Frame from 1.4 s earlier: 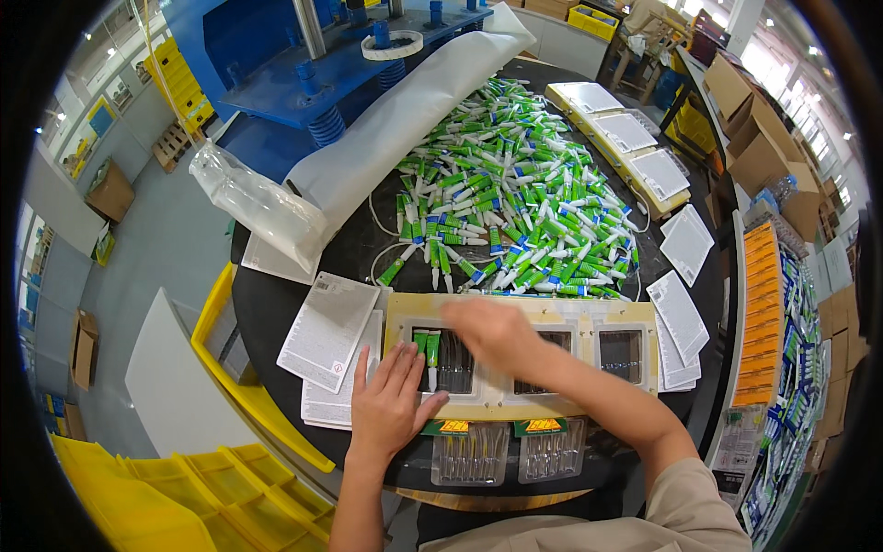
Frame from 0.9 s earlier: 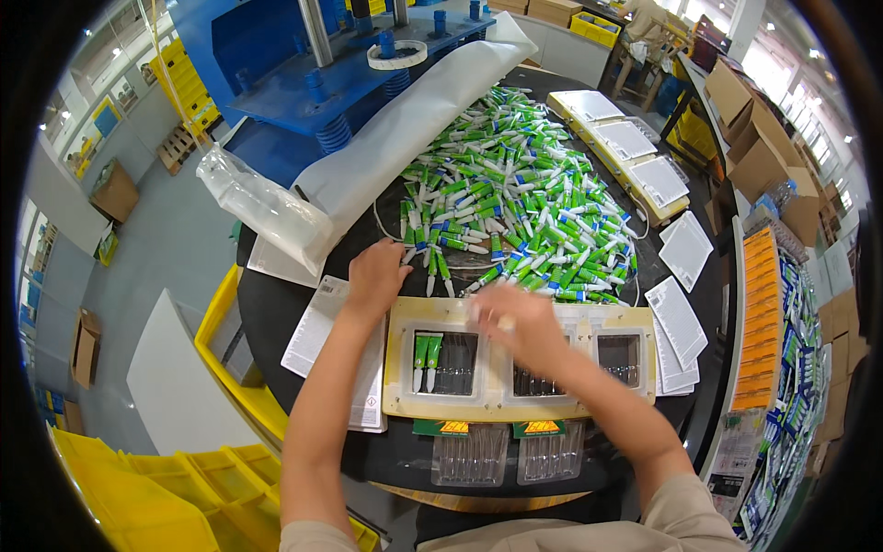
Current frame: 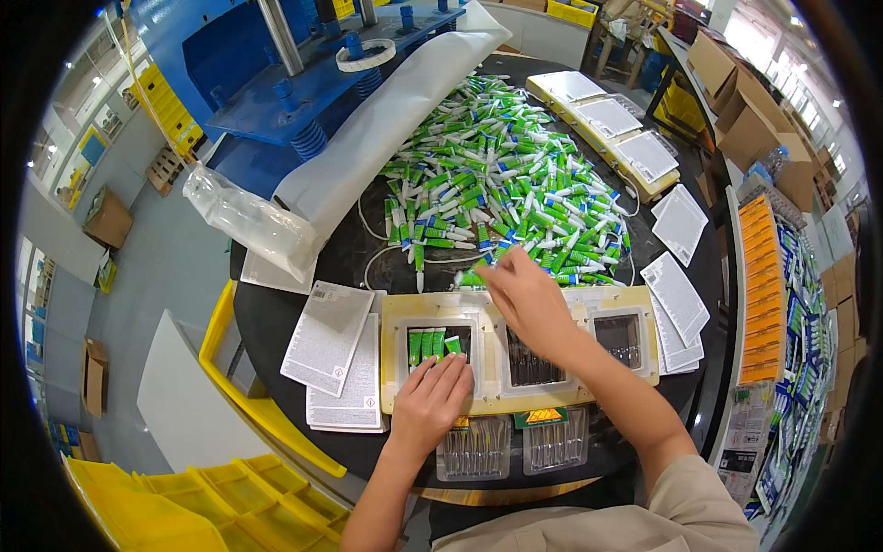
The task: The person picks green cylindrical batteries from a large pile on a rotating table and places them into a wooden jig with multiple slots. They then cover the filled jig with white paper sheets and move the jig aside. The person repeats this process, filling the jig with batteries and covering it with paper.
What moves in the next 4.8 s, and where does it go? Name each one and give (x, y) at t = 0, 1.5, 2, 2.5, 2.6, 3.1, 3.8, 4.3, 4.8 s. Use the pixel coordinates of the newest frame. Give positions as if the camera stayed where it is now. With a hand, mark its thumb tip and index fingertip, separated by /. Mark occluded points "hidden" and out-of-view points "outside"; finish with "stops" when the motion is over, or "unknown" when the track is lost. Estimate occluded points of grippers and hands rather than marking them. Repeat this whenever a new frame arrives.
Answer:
green and white tube: hidden hidden (489, 265) (529, 343) (530, 342) (527, 342) (524, 346) (537, 357) (540, 340)
green and white tube: hidden hidden (592, 263) (567, 336) (563, 335) (561, 332) (559, 339) (565, 341) (583, 334)
left hand: (459, 386)/(464, 368) (456, 392)/(449, 346) (483, 272)/(477, 262) (519, 368)/(518, 348) (520, 375)/(518, 351) (503, 384)/(505, 345) stops
right hand: (490, 289)/(481, 274) (530, 358)/(522, 343) (563, 278)/(563, 267) (543, 378)/(536, 353) (541, 380)/(534, 352) (524, 370)/(533, 359) (511, 367)/(526, 366) (528, 381)/(544, 377) (531, 382)/(529, 359)

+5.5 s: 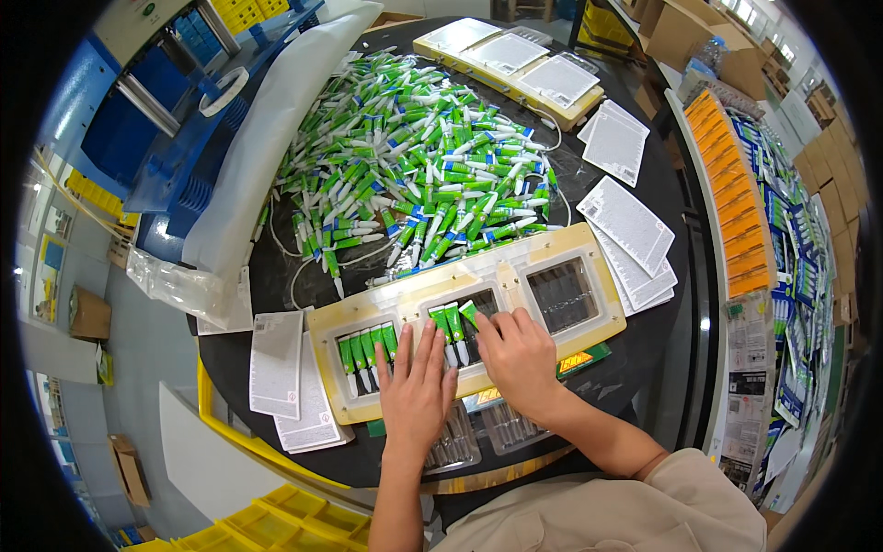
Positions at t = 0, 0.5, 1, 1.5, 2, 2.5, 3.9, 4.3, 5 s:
green and white tube: hidden (460, 246) (511, 285) (477, 323) stops
green and white tube: hidden hidden hidden hidden (501, 243) (491, 309) (504, 313) stops
green and white tube: hidden hidden hidden hidden hidden hidden (484, 272) (562, 286) (558, 282)
left hand: (449, 370)/(439, 333) (482, 378)/(469, 331) (488, 381)/(474, 330) (481, 380)/(467, 328) (479, 306)/(477, 280) (479, 368)/(478, 332) (470, 277)/(477, 256) (537, 327)/(545, 314) (532, 327)/(543, 310)
right hand: (483, 337)/(482, 316) (464, 275)/(459, 260) (502, 294)/(494, 274) (486, 333)/(483, 301) (528, 256)/(522, 244) (499, 362)/(496, 336) (508, 234)/(509, 227) (571, 242)/(568, 232) (581, 268)/(571, 250)

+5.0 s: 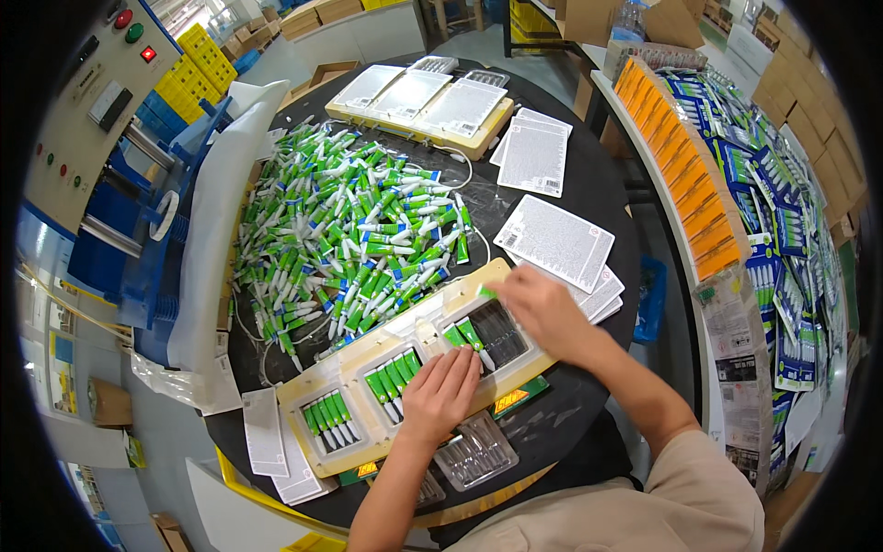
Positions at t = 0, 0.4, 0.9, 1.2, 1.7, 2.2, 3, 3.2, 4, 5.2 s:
green and white tube: (488, 290) (479, 326) (485, 333) (485, 333) (485, 333) (485, 333) (485, 333) (485, 333) (485, 333) hidden
green and white tube: hidden hidden (426, 266) (444, 270) (489, 320) (492, 320) (493, 324) (493, 324) (493, 324) hidden
green and white tube: hidden hidden (454, 229) (500, 229) (505, 310) (506, 311) (509, 313) (497, 315) (510, 323) hidden
white printed backing card: (555, 241) (555, 241) (555, 241) (555, 241) (555, 241) (555, 241) (555, 241) (555, 241) (554, 240) (494, 349)
white printed backing card: (265, 432) (265, 432) (265, 432) (265, 432) (265, 432) (265, 432) (265, 432) (265, 432) (265, 432) (289, 452)
left hand: (467, 371)/(473, 354) (482, 387)/(473, 360) (424, 276)/(418, 265) (434, 279)/(435, 266) (493, 361)/(500, 334) (494, 367)/(504, 341) (511, 382)/(494, 327) (511, 387)/(488, 330) (496, 393)/(465, 334) (337, 512)/(282, 461)
right hand: (505, 305)/(491, 289) (487, 352)/(484, 331) (445, 242)/(466, 232) (495, 245)/(498, 236) (525, 336)/(514, 321) (523, 334)/(505, 314) (521, 330)/(520, 313) (509, 335)/(510, 319) (593, 262)/(570, 234) (568, 349)/(538, 312)

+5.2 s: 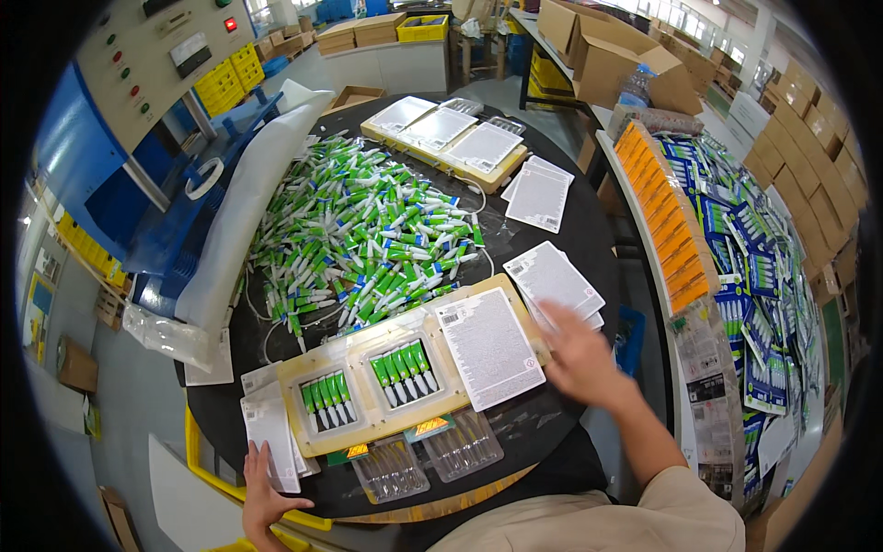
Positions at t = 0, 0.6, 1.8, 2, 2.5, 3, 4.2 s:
white printed backing card: (553, 282) (439, 342) (405, 380) stops
white printed backing card: (270, 436) (282, 417) (329, 406) stops
left hand: (308, 505)/(261, 445) (302, 460)/(300, 422) (394, 454)/(351, 412) (419, 442)/(387, 399) (445, 433)/(433, 392) (242, 469)/(246, 448) (501, 387)/(477, 324)
right hand: (554, 358)/(531, 320) (493, 385)/(477, 363) (389, 421)/(378, 373) (407, 403)/(399, 357) (440, 358)/(437, 319) (589, 249)/(605, 245) (599, 266)/(586, 267)

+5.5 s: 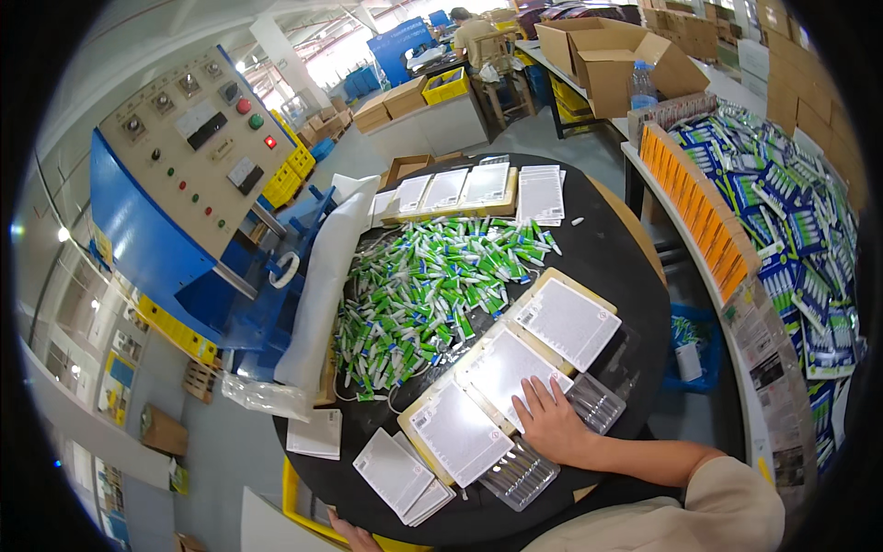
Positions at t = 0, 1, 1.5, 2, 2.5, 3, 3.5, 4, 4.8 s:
sealed blister pack with white back: (458, 432) (426, 437) (403, 434) (509, 416) hidden hidden hidden hidden hidden
sealed blister pack with white back: (513, 375) (529, 355) (500, 346) (500, 413) hidden hidden hidden hidden hidden
sealed blister pack with white back: (567, 323) (567, 323) (588, 348) (595, 452) hidden hidden hidden hidden hidden
clear plastic blister tray: hidden hidden hidden hidden (463, 494) (463, 494) (457, 492) (453, 491) (413, 434)
clear plastic blister tray: hidden hidden (542, 461) (542, 461) (542, 461) (534, 464) (515, 456) (524, 456) (494, 433)
left hand: (326, 506)/(338, 494) (458, 475)/(437, 451) (411, 468)/(401, 450) (479, 422)/(486, 390) unknown
right hand: (529, 421)/(518, 394) (548, 410)/(538, 380) (535, 396)/(523, 368) (572, 398)/(550, 396) (839, 299)/(852, 301) (541, 487)/(533, 471) (512, 481)/(507, 472) (531, 491)/(530, 484) (517, 464)/(509, 459)

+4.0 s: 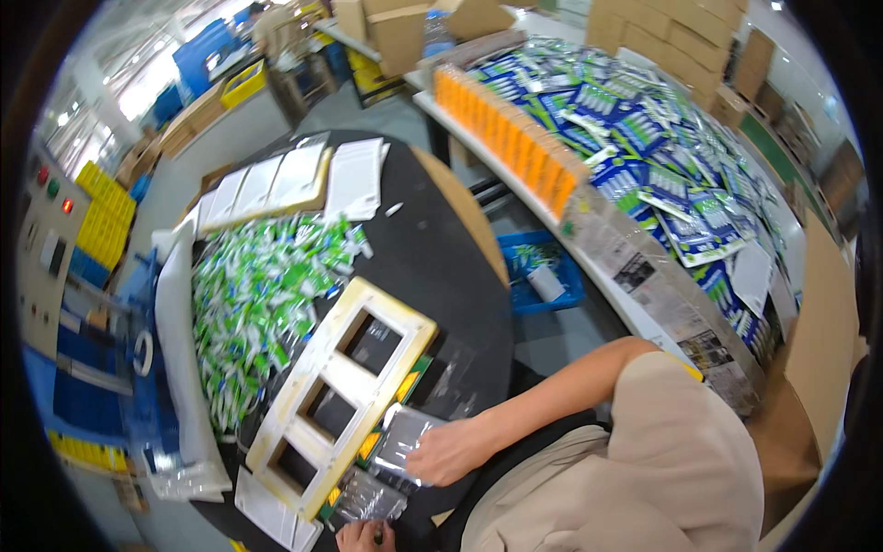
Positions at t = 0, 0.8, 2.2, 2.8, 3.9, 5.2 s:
clear plastic blister tray: (367, 500) (297, 462) stops
clear plastic blister tray: (408, 442) (358, 436) (320, 409) (328, 412) stops
clear plastic blister tray: hidden (388, 476) hidden (366, 341) stops
left hand: (383, 525)/(375, 526) (321, 483)/(313, 484) (357, 461)/(333, 444) (416, 460)/(383, 433) (470, 476)/(447, 445) (281, 369)/(267, 372)
right hand: (437, 471)/(431, 464) (398, 458)/(386, 456) (314, 440)/(306, 438) (385, 377)/(385, 371) (365, 377)/(336, 339) (285, 350)/(297, 339)

